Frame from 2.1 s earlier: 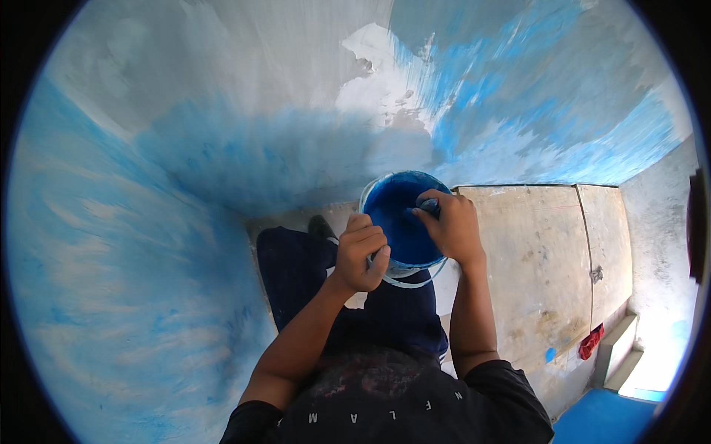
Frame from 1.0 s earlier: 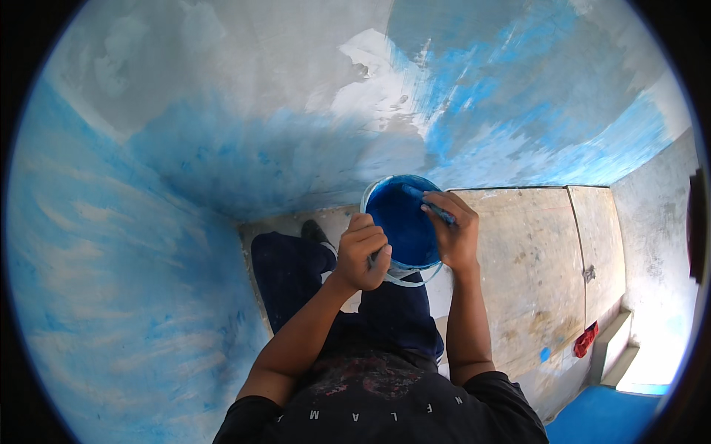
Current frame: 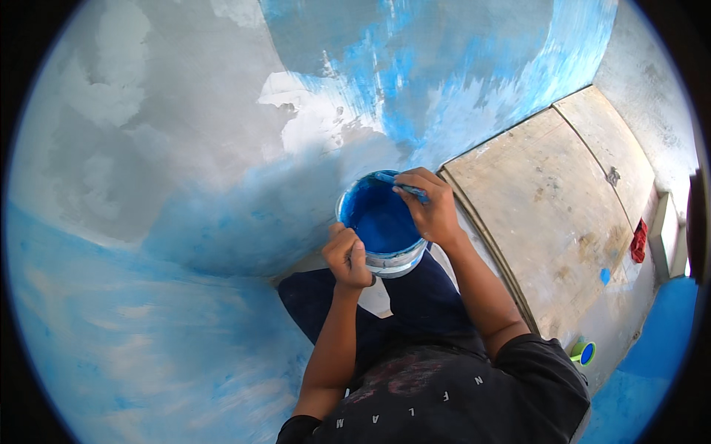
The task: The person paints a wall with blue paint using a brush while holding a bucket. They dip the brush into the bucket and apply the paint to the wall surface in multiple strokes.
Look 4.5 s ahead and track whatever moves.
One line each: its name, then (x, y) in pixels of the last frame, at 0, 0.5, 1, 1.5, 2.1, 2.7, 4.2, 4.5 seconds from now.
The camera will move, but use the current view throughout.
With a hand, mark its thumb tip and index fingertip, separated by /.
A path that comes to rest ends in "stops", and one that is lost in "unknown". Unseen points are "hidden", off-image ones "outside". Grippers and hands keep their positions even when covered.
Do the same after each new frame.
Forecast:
white bucket of blue paint: (383, 222) (381, 221) (367, 225) (358, 235) (362, 230) (368, 225) (367, 226) (363, 229)
blue paintbrush: (402, 186) (384, 126) (342, 106) (378, 175) (389, 119) (405, 175) (392, 167) (366, 80)
left hand: (361, 242)/(353, 253) (357, 242)/(352, 253) (342, 253)/(334, 264) (334, 269)/(330, 279) (335, 260)/(330, 273) (345, 252)/(340, 264) (347, 249)/(344, 261) (344, 254)/(343, 266)
right hand: (400, 190)/(399, 181) (398, 124)/(403, 120) (355, 118)/(349, 109) (386, 184)/(383, 178) (405, 118)/(397, 117) (411, 172)/(406, 173) (399, 164)/(396, 164) (377, 105)/(372, 92)

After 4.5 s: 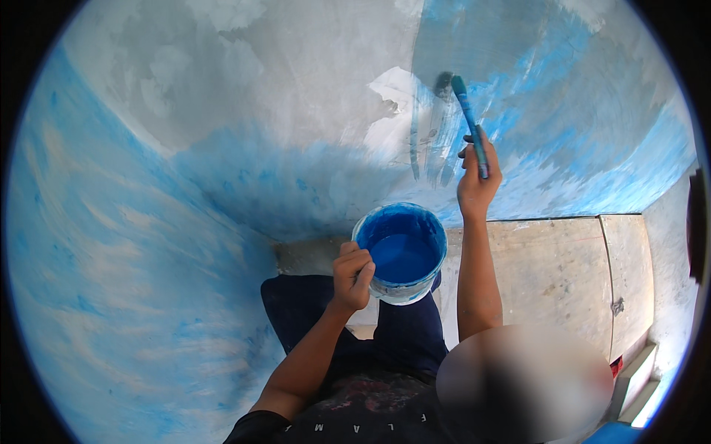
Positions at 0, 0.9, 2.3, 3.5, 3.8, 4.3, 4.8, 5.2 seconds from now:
white bucket of blue paint: (400, 251) (405, 252) (400, 250) (401, 248) (408, 245) (392, 251) (407, 253) (426, 256)
blue paintbrush: (470, 120) (445, 130) (451, 152) (477, 163) (459, 183) (493, 131) (483, 150) (548, 60)
left hand: (373, 265)/(364, 274) (380, 262)/(372, 272) (370, 266)/(359, 274) (365, 270)/(366, 270) (369, 270)/(373, 266) (355, 263)/(349, 272) (377, 262)/(370, 269) (404, 261)/(394, 268)
right hand: (468, 148)/(469, 133) (456, 163)/(445, 143) (452, 184)/(450, 165) (475, 187)/(478, 168) (456, 204)/(456, 191) (501, 143)/(496, 132) (485, 165)/(482, 158) (556, 74)/(550, 63)

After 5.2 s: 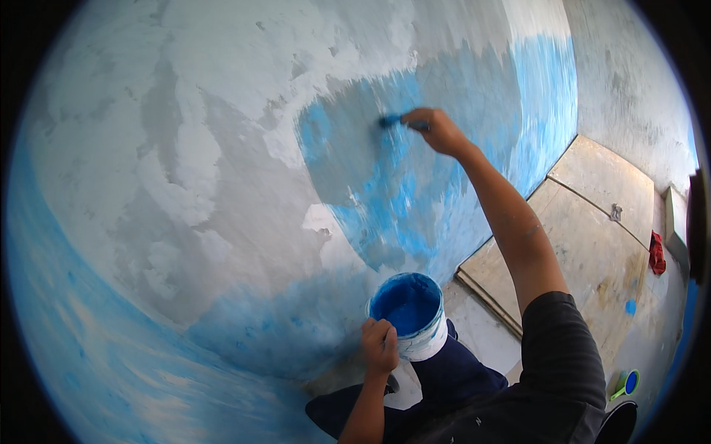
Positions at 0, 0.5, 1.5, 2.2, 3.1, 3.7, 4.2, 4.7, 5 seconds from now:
white bucket of blue paint: (408, 314) (426, 304) (420, 308) (419, 308) (424, 306) (428, 303) (421, 305) (417, 314) (394, 333)
blue paintbrush: (400, 121) (426, 192) (434, 286) (431, 286) (439, 281) (445, 280) (437, 282) (435, 276) (420, 254)
left hand: (394, 327)/(391, 337) (417, 319)/(413, 326) (417, 332)/(411, 339) (421, 331)/(415, 335) (421, 326)/(413, 335) (425, 326)/(419, 333) (415, 324)/(408, 333) (414, 313)/(401, 325) (409, 317)/(386, 299)
right hand: (411, 126)/(403, 122) (437, 197)/(432, 193) (435, 293)/(432, 283) (434, 290)/(430, 280) (441, 285)/(436, 263) (445, 285)/(438, 265) (439, 287)/(429, 268) (432, 278)/(428, 267) (419, 242)/(422, 231)

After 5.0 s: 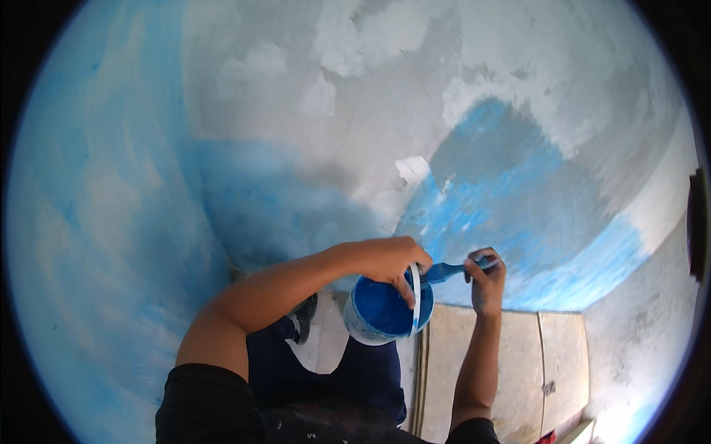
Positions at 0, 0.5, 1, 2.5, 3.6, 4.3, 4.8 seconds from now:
white bucket of blue paint: (388, 305) (315, 276) (277, 288) (307, 284) (305, 280) (311, 280) (316, 281)
blue paintbrush: (455, 270) (417, 203) (381, 139) (472, 146) (443, 167) (405, 221) (387, 277)
left hand: (412, 305)/(407, 275) (350, 227)/(332, 224) (306, 244)/(283, 243) (339, 276)/(326, 275) (316, 274)/(300, 280) stops
right hand: (465, 262)/(473, 256) (436, 212)/(432, 204) (384, 166)/(377, 151) (471, 166)/(471, 152) (435, 196)/(436, 184) (399, 247)/(399, 238) (396, 283)/(392, 283)

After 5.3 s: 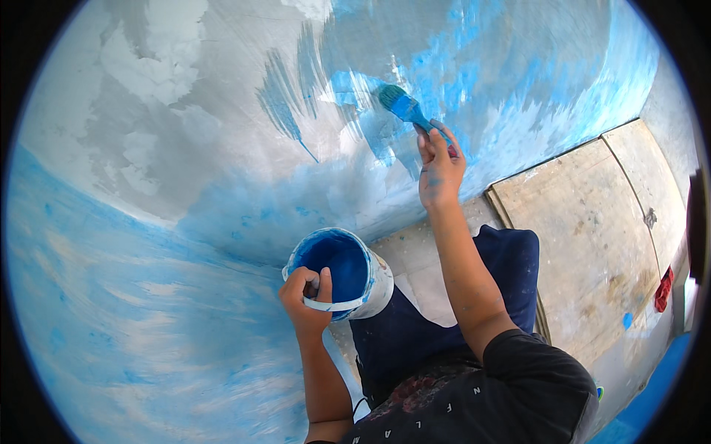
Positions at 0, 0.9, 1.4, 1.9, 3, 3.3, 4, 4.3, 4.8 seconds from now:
white bucket of blue paint: (338, 274) (340, 270) (328, 280) (319, 285) (321, 286) (319, 286) (320, 280) stops
blue paintbrush: (413, 114) (417, 185) (323, 136) (326, 166) (356, 175) (354, 80) (364, 130) (354, 137) (354, 184)
left hand: (326, 268)/(319, 287) (330, 266)/(322, 284) (322, 269)/(316, 288) (316, 272)/(311, 288) stops
right hand: (431, 133)/(429, 127) (425, 185)/(424, 183) (342, 164)/(332, 150) (349, 182)/(332, 179) (369, 173)/(355, 167) (373, 106)/(362, 96) (380, 154)/(372, 145) (367, 156)/(358, 145) (362, 190)/(357, 182)

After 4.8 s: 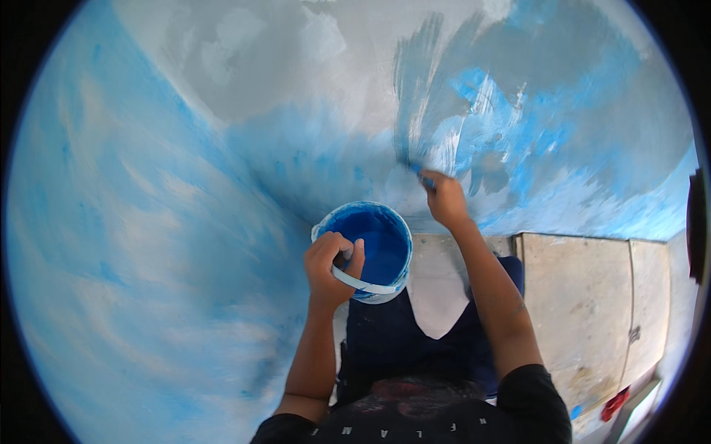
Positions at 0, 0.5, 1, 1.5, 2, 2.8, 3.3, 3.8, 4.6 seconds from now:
blue paintbrush: (420, 173) (410, 179) (469, 37) outside (469, 53) (447, 51) (436, 88) outside (412, 76)
left hand: (361, 239)/(347, 258) (365, 238)/(352, 256) (372, 235)/(359, 249) (380, 242)/(366, 252) (371, 239)/(356, 252) (375, 235)/(358, 249) (378, 240)/(360, 253) (365, 238)/(352, 255) (372, 236)/(358, 253)
right hand: (426, 182)/(423, 172) (425, 191)/(417, 182) (487, 74)/(473, 56) outside (481, 62)/(471, 49) (472, 75)/(458, 63) (450, 132)/(432, 116) (545, 17)/outside (421, 116)/(405, 100)

